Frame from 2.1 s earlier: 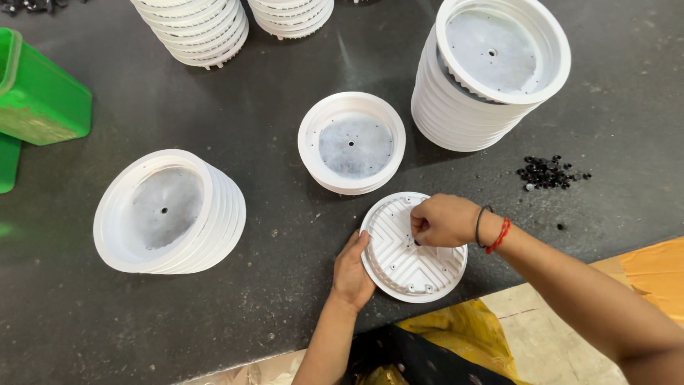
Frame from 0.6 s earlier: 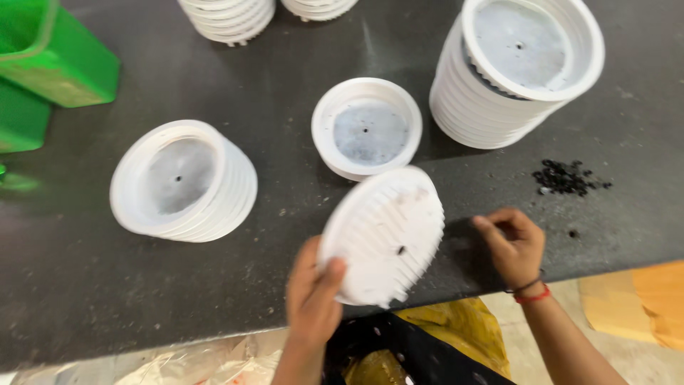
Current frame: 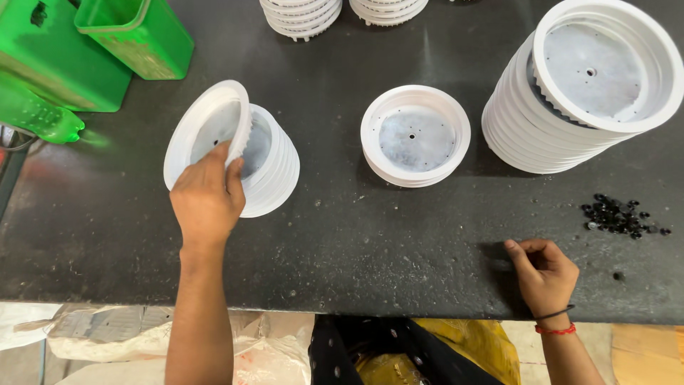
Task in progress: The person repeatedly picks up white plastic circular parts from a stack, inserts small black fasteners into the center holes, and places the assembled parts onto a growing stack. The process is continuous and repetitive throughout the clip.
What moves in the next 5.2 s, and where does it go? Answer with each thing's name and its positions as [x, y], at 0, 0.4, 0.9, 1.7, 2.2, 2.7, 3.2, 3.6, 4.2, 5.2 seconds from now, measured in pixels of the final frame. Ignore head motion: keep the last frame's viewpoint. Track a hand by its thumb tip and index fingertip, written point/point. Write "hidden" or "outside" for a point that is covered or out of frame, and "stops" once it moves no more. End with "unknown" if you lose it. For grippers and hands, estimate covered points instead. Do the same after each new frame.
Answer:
white plastic round housing: [207, 139] [221, 144] [243, 147] [232, 142] [232, 142] [232, 142] [232, 142] [232, 142] [232, 142] hidden
white plastic round housing: [415, 133] [415, 133] [415, 133] [420, 127] [434, 219] [439, 249] [442, 251] [442, 247] [223, 91] [213, 139]
small black fastener: hidden hidden hidden hidden [549, 232] [450, 242] [449, 244] [448, 243] hidden hidden
left hand: [238, 161]/[228, 143] [245, 176]/[245, 158] [253, 181]/[258, 159] [441, 172]/[449, 158] [388, 200]/[404, 201] [395, 218]/[410, 217] [395, 220]/[408, 217] [396, 217]/[411, 218] [236, 135]/[219, 128] [236, 173]/[240, 156]
right hand: [513, 243]/[520, 248] [515, 240]/[522, 246] [634, 231]/[652, 230] [647, 223]/[659, 226] [559, 241]/[557, 234] [455, 243]/[451, 238] [451, 241]/[453, 236] [452, 243]/[459, 234] [516, 245]/[522, 245] [627, 269]/[634, 277]

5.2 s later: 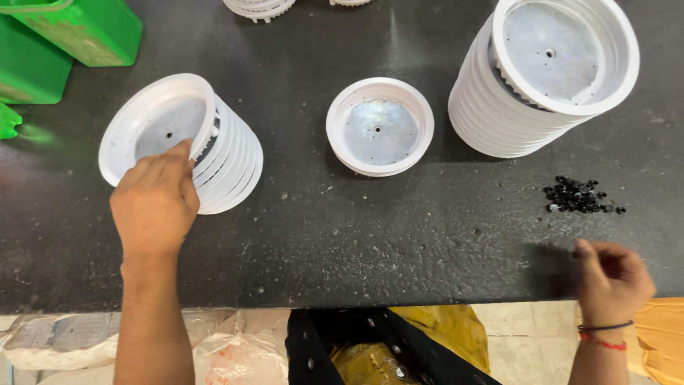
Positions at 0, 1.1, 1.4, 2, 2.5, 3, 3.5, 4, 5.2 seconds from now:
white plastic round housing: [379, 125] [380, 117] [384, 120] [408, 239] [409, 241] [407, 242] [252, 142] [141, 119] [150, 122]
small black fastener: hidden hidden hidden [430, 229] [414, 235] [411, 237] hidden hidden hidden
left hand: [183, 167]/[185, 148] [401, 165]/[403, 152] [395, 159]/[390, 148] [360, 216]/[379, 210] [360, 217]/[376, 212] [358, 219]/[375, 214] [233, 215]/[212, 192] [176, 139]/[164, 119] [386, 176]/[381, 152]
right hand: [581, 246]/[587, 253] [581, 206]/[591, 210] [587, 205]/[594, 207] [441, 235]/[435, 225] [416, 234]/[418, 228] [412, 236]/[419, 228] [487, 218]/[490, 217] [472, 229]/[479, 229] [564, 213]/[582, 214]

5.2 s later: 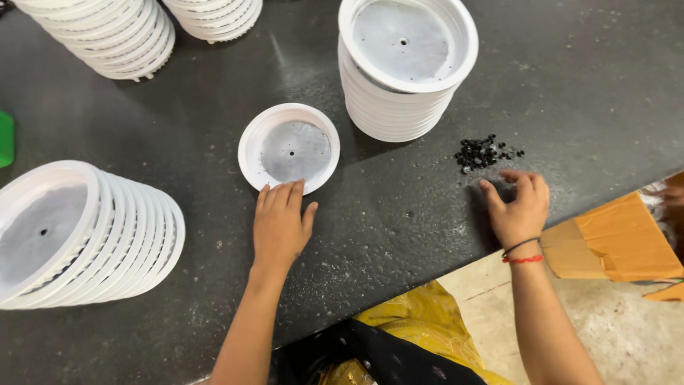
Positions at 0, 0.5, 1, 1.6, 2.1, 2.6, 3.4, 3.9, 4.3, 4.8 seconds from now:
white plastic round housing: [289, 150] [307, 201] [363, 242] [363, 244] [358, 247] outside outside [7, 222] stops
white plastic round housing: [408, 36] [408, 36] [408, 36] [408, 36] [408, 36] [408, 36] [408, 36] [408, 36] [408, 36] [383, 24]
small black fastener: hidden [490, 183] [378, 224] [365, 241] [362, 240] hidden hidden hidden hidden hidden
left hand: [312, 202]/[301, 181] [288, 214]/[288, 205] [308, 232]/[330, 221] [308, 232]/[330, 222] [310, 235]/[329, 226] outside [44, 258]/[31, 244] [140, 217]/[117, 200] [379, 114]/[381, 76] [360, 90]/[346, 68]
right hand: [482, 183]/[496, 179] [490, 186]/[499, 183] [390, 225]/[387, 220] [368, 235]/[369, 234] [367, 239]/[373, 230] [394, 217]/[400, 214] [396, 215]/[402, 214] [501, 167]/[509, 162] [492, 161]/[498, 160] [502, 160]/[505, 157]

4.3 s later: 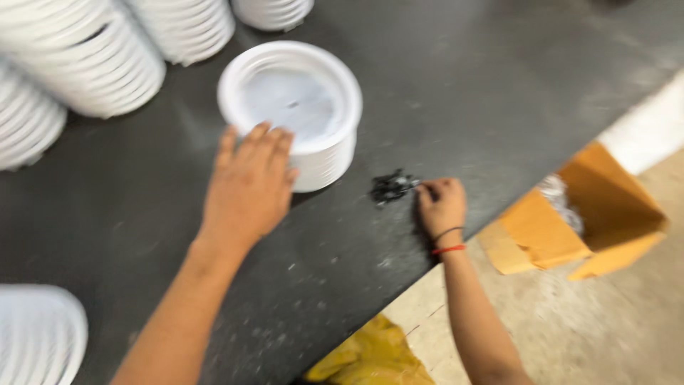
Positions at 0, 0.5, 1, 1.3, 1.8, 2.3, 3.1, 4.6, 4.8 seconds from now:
white plastic round housing: [291, 97] [265, 106] [281, 303] [290, 283] [288, 281] [314, 276] [317, 277] [160, 206] [160, 206]
white plastic round housing: hidden [310, 108] [310, 108] [310, 108] [310, 108] [310, 108] [310, 108] [248, 154] [264, 148]
small black fastener: hidden hidden [424, 194] [412, 193] [333, 250] [303, 273] [300, 277] hidden hidden
left hand: [297, 174]/[290, 140] [262, 166]/[244, 147] [221, 297]/[246, 281] [236, 290]/[262, 272] [238, 290]/[263, 271] [249, 288]/[269, 271] [249, 291]/[266, 275] [309, 162]/[313, 153] [286, 161]/[283, 142]
right hand: [421, 188]/[426, 186] [428, 187]/[431, 183] [431, 190]/[426, 183] [420, 198]/[416, 188] [341, 253]/[338, 247] [309, 271]/[306, 268] [306, 277]/[313, 263] unknown

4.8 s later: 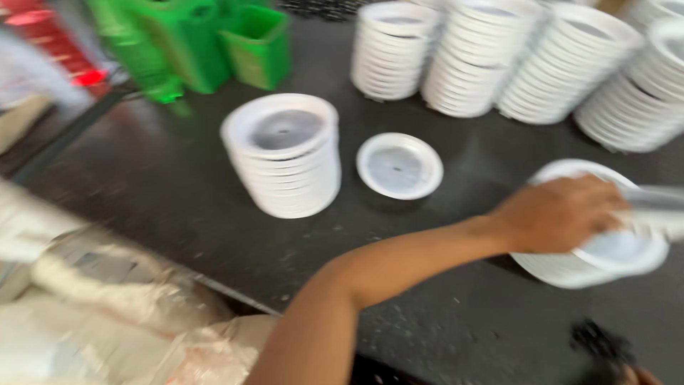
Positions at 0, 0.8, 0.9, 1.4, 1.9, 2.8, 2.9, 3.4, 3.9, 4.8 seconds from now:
white plastic round housing: [647, 209] [460, 295] [460, 294] [458, 293] [455, 295] [430, 157] [431, 162] stops
white plastic round housing: [609, 237] [609, 237] [609, 237] [609, 237] [609, 237] [609, 237] [609, 237] [657, 219] [501, 304] [469, 313]
small black fastener: hidden hidden hidden hidden hidden hidden hidden hidden [621, 361] [475, 312]
left hand: [608, 227]/[617, 213] [418, 263]/[432, 266] [419, 262]/[433, 265] [418, 263]/[432, 266] [426, 264]/[436, 265] [442, 196]/[450, 178] [474, 210]/[484, 180] [623, 262]/[634, 252] [456, 260]/[467, 264] [428, 272]/[445, 277]

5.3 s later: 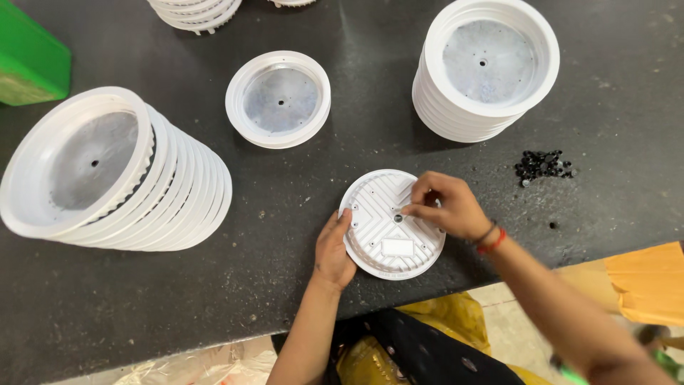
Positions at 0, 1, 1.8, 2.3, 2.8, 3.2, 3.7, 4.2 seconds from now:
white plastic round housing: [392, 224] [270, 84] stops
white plastic round housing: [492, 56] [492, 56] [508, 46] [384, 216] [386, 215] [384, 213] [384, 214] [386, 208]
small black fastener: hidden hidden hidden [442, 195] [389, 209] [388, 209] [387, 211] [403, 213]
left hand: [343, 211]/[359, 204] [314, 114]/[306, 87] [484, 100]/[483, 83] [333, 193]/[350, 186] [334, 197]/[351, 192] [335, 196]/[349, 192] [335, 195]/[348, 189] [366, 169]/[369, 177]
right hand: [409, 211]/[418, 202] [527, 181]/[534, 183] [513, 180]/[525, 180] [456, 200]/[453, 193] [394, 209]/[393, 204] [390, 207]/[393, 199] [389, 207]/[391, 196] [410, 217]/[407, 210]

